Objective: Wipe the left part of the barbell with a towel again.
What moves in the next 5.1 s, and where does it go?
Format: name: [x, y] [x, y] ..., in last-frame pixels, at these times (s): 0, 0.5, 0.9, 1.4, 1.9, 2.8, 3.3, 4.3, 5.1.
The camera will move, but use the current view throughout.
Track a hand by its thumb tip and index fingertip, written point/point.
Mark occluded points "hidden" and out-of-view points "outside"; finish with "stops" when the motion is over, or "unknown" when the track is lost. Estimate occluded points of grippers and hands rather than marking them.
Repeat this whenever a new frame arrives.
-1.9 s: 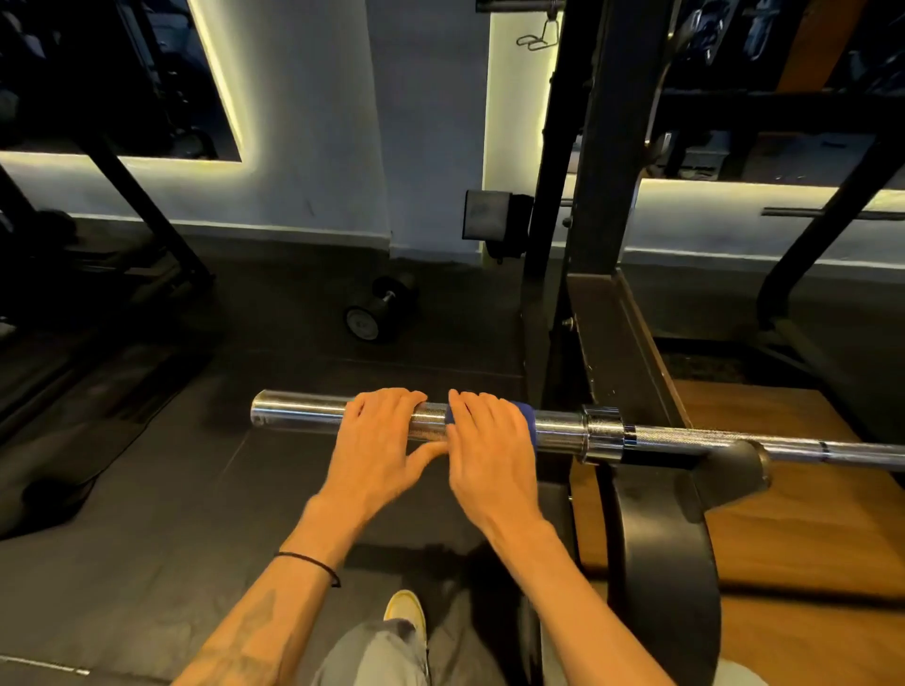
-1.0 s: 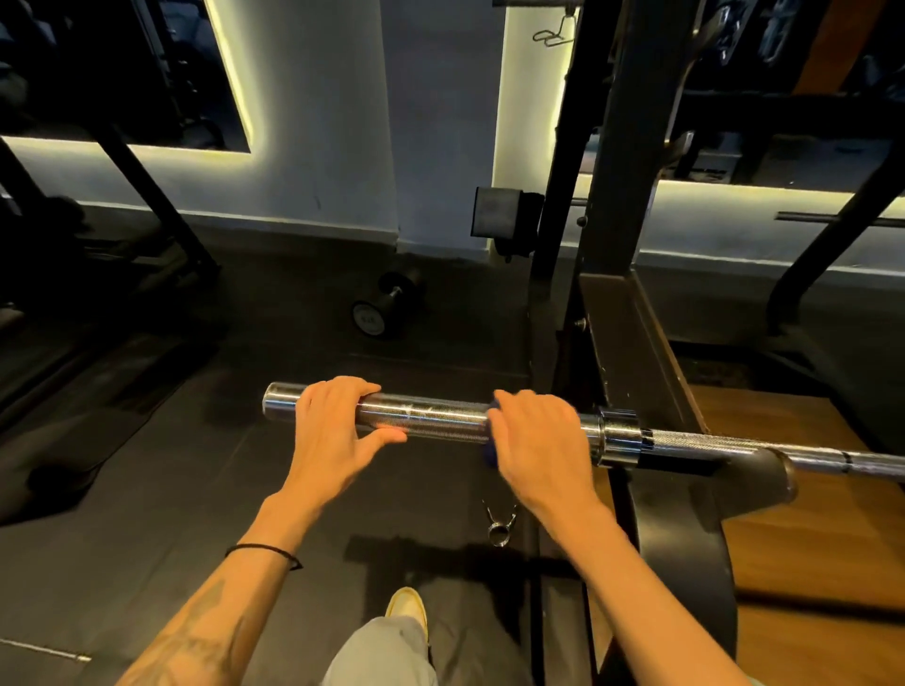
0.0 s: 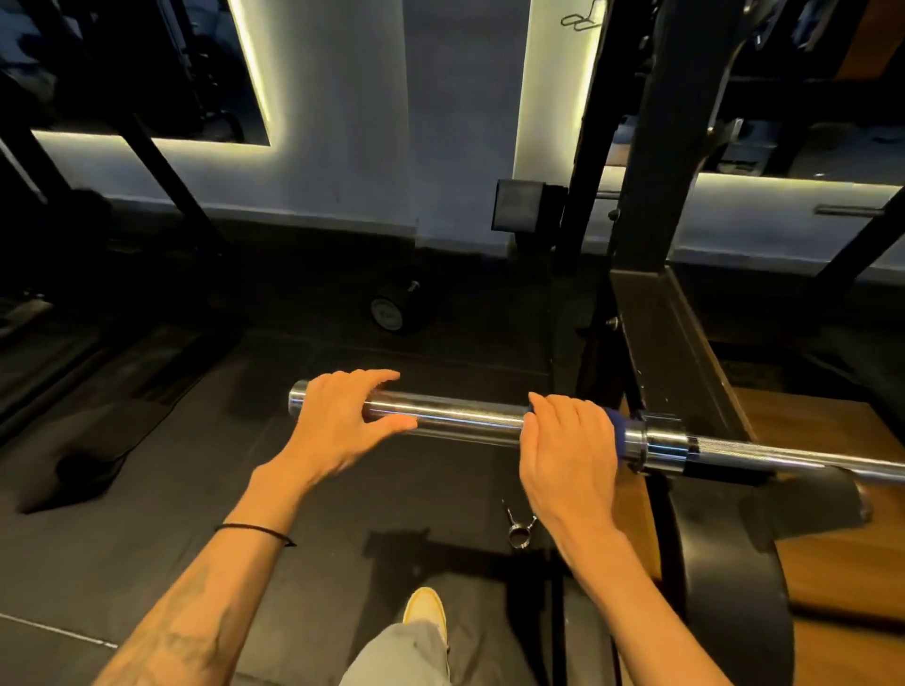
blue towel: [583, 431] [508, 428] [496, 427] [566, 426] [448, 419] [426, 422] [545, 435] [514, 437] [514, 438]
left hand: [414, 415]/[397, 376] [403, 438]/[376, 390] [400, 434]/[382, 383] [405, 405]/[377, 390] [377, 421]/[359, 394] [376, 418]/[367, 407] [403, 432]/[372, 394] [387, 426]/[374, 387] [378, 431]/[355, 387]
right hand: [536, 416]/[541, 406] [478, 412]/[485, 418] [434, 425]/[452, 414] [532, 414]/[529, 419] [384, 402]/[403, 409] [364, 409]/[374, 405] [503, 417]/[506, 412] [457, 410]/[462, 411] [464, 419]/[471, 414]

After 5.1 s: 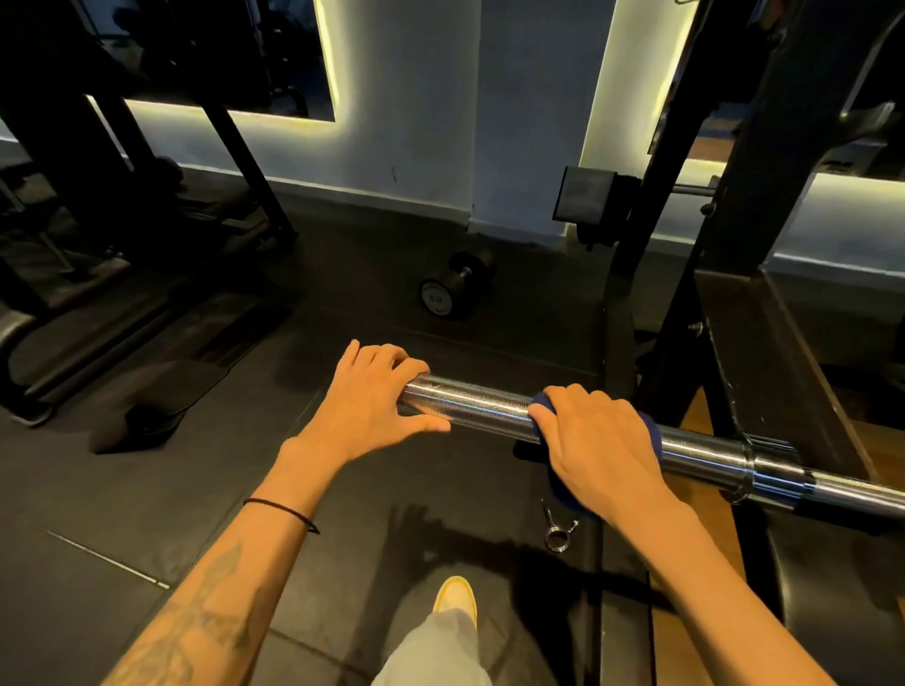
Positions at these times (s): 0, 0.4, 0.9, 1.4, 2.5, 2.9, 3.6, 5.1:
blue towel: [594, 444] [474, 417] [511, 421] [428, 403] [421, 409] [503, 433] [461, 403] [451, 413]
left hand: [449, 421]/[424, 371] [414, 419]/[418, 366] [368, 369]/[391, 376] [369, 382]/[390, 372] [380, 348]/[388, 378] [368, 374]/[380, 365] [377, 345]/[383, 371] [362, 379]/[363, 359]
right hand: [540, 418]/[545, 413] [410, 396]/[417, 368] [466, 415]/[478, 365] [374, 385]/[387, 357] [376, 401]/[389, 348] [453, 410]/[487, 387] [403, 402]/[427, 360] [382, 409]/[385, 361]

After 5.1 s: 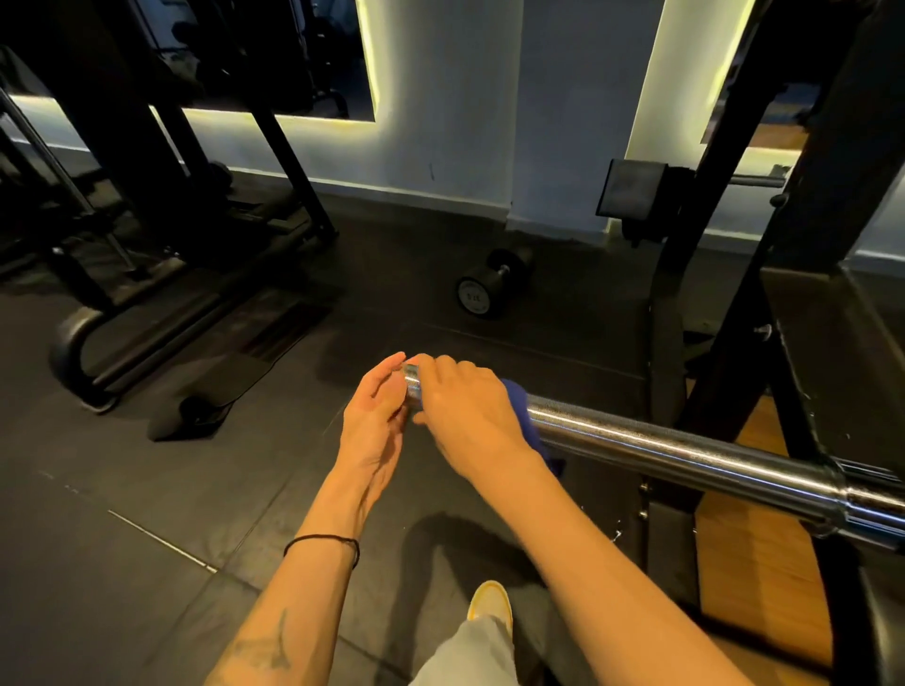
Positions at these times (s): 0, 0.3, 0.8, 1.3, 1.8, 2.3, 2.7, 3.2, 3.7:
blue towel: [495, 417] [471, 413] [566, 442] [460, 411] [598, 461] [735, 492] [737, 493] [738, 504] [736, 505]
left hand: [405, 379]/[406, 359] [390, 360]/[415, 370] [409, 365]/[409, 369] [402, 379]/[397, 355] [518, 398]/[513, 368] [699, 463]/[652, 399] [704, 465]/[671, 402] [694, 458]/[672, 394] [714, 473]/[673, 403]
right hand: [425, 411]/[428, 361] [425, 412]/[429, 343] [487, 424]/[507, 356] [407, 400]/[426, 348] [547, 419]/[574, 394] [702, 477]/[717, 426] [694, 481]/[721, 424] [699, 476]/[722, 411] [700, 486]/[723, 415]

